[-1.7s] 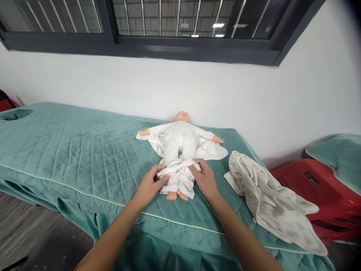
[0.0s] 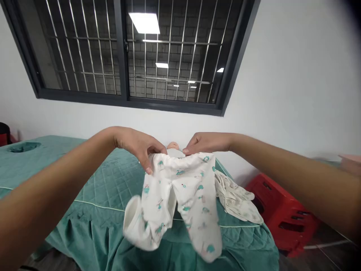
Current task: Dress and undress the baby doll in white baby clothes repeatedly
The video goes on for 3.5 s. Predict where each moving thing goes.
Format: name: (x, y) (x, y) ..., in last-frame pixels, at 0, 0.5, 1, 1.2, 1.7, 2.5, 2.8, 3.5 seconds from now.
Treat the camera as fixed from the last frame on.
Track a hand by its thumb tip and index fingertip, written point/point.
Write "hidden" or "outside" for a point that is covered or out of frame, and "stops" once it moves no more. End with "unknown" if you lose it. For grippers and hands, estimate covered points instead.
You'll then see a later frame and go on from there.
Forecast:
baby doll with white cloth body: (175, 153) (175, 153) (175, 153) (175, 153) (171, 161) (147, 154) (133, 153) (124, 155)
white baby pants with teal print: (178, 192) (180, 186) (161, 164) (152, 159) (149, 187) (149, 187) (149, 187) hidden
left hand: (152, 174)/(165, 166) (170, 167)/(169, 161) (157, 128)/(155, 130) (147, 133)/(148, 135) (160, 162)/(160, 164) (139, 150)/(144, 155) (124, 150)/(127, 156) unknown
right hand: (185, 153)/(189, 161) (213, 176)/(209, 176) (171, 137)/(167, 142) (163, 148)/(158, 145) (172, 153)/(176, 147) (150, 140)/(156, 142) (136, 140)/(140, 141) (169, 157)/(172, 157)

